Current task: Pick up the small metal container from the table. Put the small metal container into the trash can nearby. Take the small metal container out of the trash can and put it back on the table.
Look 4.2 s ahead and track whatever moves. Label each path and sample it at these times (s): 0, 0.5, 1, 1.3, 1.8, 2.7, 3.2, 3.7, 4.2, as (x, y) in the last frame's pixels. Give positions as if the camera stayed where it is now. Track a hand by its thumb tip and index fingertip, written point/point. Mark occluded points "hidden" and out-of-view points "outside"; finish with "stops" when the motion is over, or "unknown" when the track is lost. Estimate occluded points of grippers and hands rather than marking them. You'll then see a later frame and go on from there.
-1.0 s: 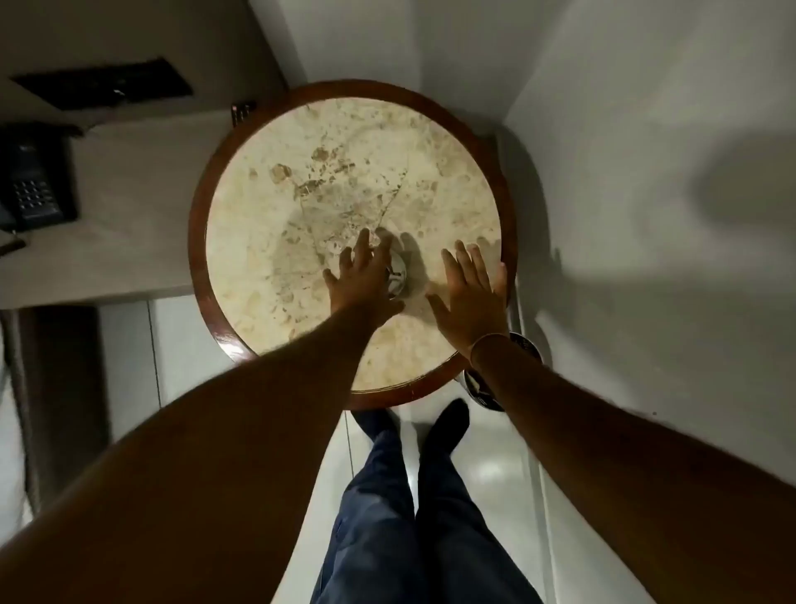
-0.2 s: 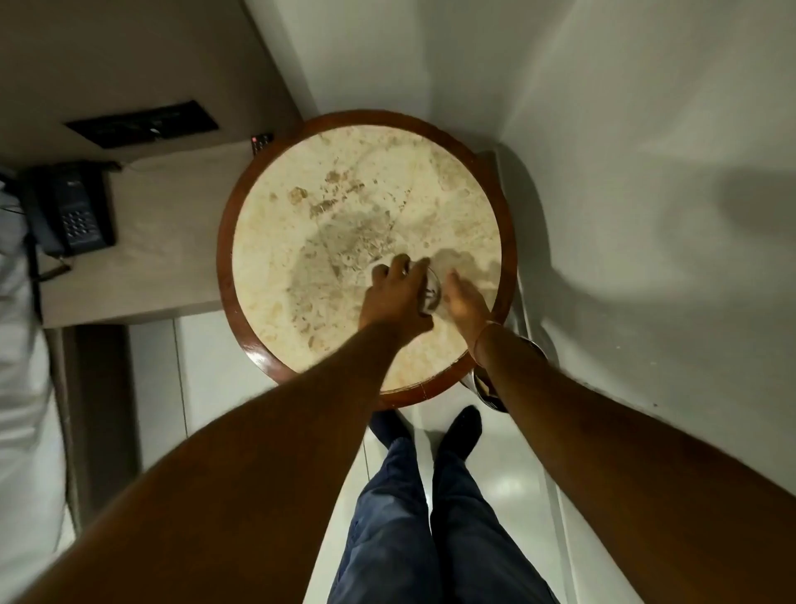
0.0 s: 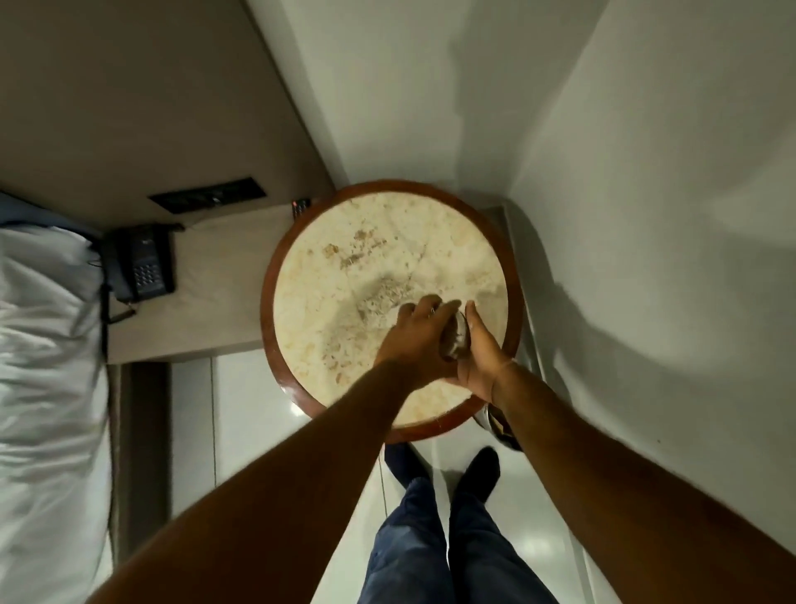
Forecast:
small round metal container: (456, 336) (496, 285) (562, 392) (563, 415) (539, 401) (532, 402) (524, 407) (550, 406) (484, 348)
ring-shaped metal lid: (450, 335) (487, 282) (453, 312) (443, 333) (423, 349) (429, 356) (427, 361) (430, 360) (474, 351)
left hand: (458, 369)/(453, 300) (500, 334)/(496, 226) (481, 337)/(442, 282) (466, 353)/(437, 307) (446, 367)/(418, 324) (454, 370)/(424, 329) (449, 376)/(420, 335) (455, 377)/(425, 333) (487, 379)/(470, 321)
right hand: (468, 305)/(431, 327) (496, 247)/(447, 260) (590, 364)/(542, 373) (565, 395)/(557, 395) (520, 402)/(542, 391) (509, 401)/(537, 389) (505, 406)/(533, 393) (568, 392)/(546, 392) (497, 331)/(464, 335)

